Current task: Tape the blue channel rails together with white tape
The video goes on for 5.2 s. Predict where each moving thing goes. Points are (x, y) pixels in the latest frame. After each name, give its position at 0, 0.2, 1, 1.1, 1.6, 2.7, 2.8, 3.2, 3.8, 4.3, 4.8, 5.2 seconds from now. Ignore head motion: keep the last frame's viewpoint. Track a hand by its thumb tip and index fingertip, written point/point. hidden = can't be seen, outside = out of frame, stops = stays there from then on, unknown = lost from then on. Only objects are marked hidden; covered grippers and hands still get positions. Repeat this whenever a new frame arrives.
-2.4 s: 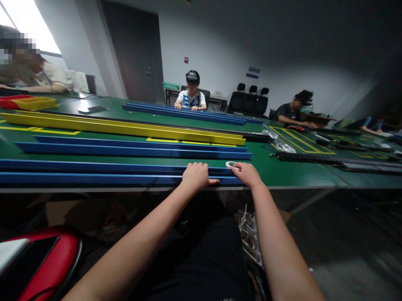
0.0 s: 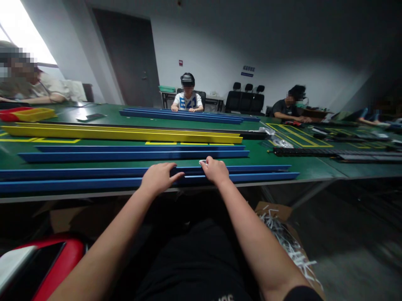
long blue channel rail: (152, 178) (153, 178) (152, 179) (156, 179) (165, 177) (196, 176) (197, 176) (210, 177) (223, 175) (232, 174) (245, 174) (264, 173)
white tape roll: (205, 162) (205, 163) (206, 161) (206, 161) (210, 160) (191, 164) (191, 163) (207, 163) (221, 164) (194, 163) (215, 164) (236, 164)
left hand: (183, 174)/(177, 167) (173, 171)/(164, 172) (176, 175)/(165, 172) (175, 172)/(165, 173) (181, 168)/(171, 173) (169, 169)/(161, 170) (168, 167)/(161, 171) (184, 167)/(178, 172) (202, 172)/(195, 169) (161, 171)/(154, 169) (184, 170)/(174, 174) (212, 171)/(200, 172)
right hand: (201, 162)/(207, 164) (202, 163)/(208, 164) (203, 162)/(208, 164) (203, 163)/(208, 164) (209, 161)/(214, 163) (188, 165)/(194, 166) (186, 165)/(192, 166) (204, 164)/(209, 166) (218, 162)/(222, 165) (187, 166)/(192, 166) (212, 165)/(216, 168) (237, 165)/(239, 168)

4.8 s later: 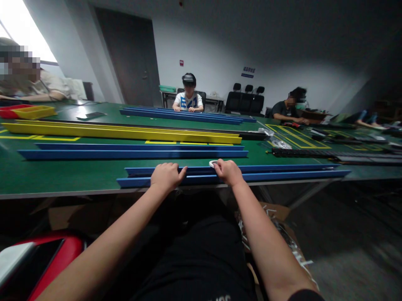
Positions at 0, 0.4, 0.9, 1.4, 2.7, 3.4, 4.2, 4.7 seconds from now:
long blue channel rail: (245, 174) (263, 173) (271, 174) stops
white tape roll: (215, 164) (236, 164) (225, 163) (193, 162) stops
left hand: (185, 168)/(175, 172) (213, 170)/(201, 171) (182, 169)/(174, 172) (182, 166)/(180, 163) (186, 160)/(187, 160) stops
right hand: (213, 165)/(217, 167) (237, 165)/(239, 168) (223, 162)/(228, 164) (192, 159)/(197, 160) (196, 158)/(196, 157) (198, 156)/(197, 155) (194, 162)/(193, 162) (194, 163)/(193, 163)

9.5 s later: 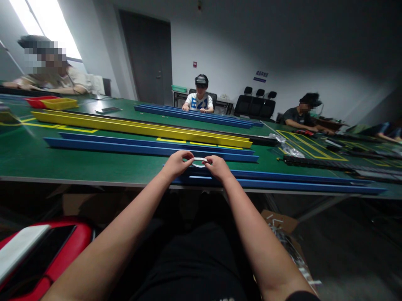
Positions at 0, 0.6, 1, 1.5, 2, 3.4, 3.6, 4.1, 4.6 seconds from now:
left hand: (195, 160)/(195, 159) (192, 159)/(192, 160) (192, 157)/(190, 160) (194, 159)/(190, 160) (192, 157)/(189, 159) (187, 155)/(182, 158) (184, 157)/(179, 160) (177, 162)/(174, 165) (176, 163)/(173, 165)

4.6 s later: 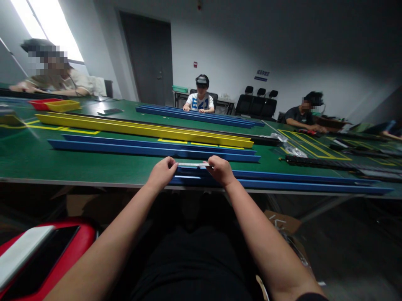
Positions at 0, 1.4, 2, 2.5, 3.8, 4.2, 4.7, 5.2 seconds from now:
white tape roll: (205, 166) (210, 173) (205, 171) hidden hidden hidden hidden hidden
left hand: (178, 163)/(175, 166) (177, 166)/(175, 168) (170, 167)/(167, 170) (169, 171)/(165, 174) (167, 173)/(163, 175) (166, 173)/(163, 174) (166, 173)/(167, 170) (172, 172)/(174, 171)
right hand: (206, 164)/(210, 167) (212, 176)/(203, 176) (209, 174)/(197, 171) (204, 175)/(194, 174) (199, 176)/(197, 176) stops

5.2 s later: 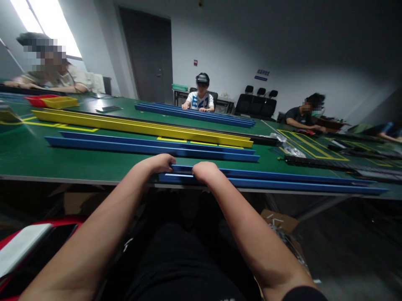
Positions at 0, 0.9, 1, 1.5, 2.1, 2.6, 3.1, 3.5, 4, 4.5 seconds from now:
white tape roll: hidden (212, 171) (215, 172) (232, 171) stops
left hand: (170, 171)/(172, 170) (187, 172)/(186, 170) (187, 172)/(186, 169) (186, 172)/(187, 168) (187, 172)/(188, 168) (200, 173)/(200, 171) stops
right hand: (197, 175)/(196, 174) (198, 167)/(201, 168) (202, 167)/(207, 167) (214, 172)/(213, 169) (208, 174)/(210, 170) stops

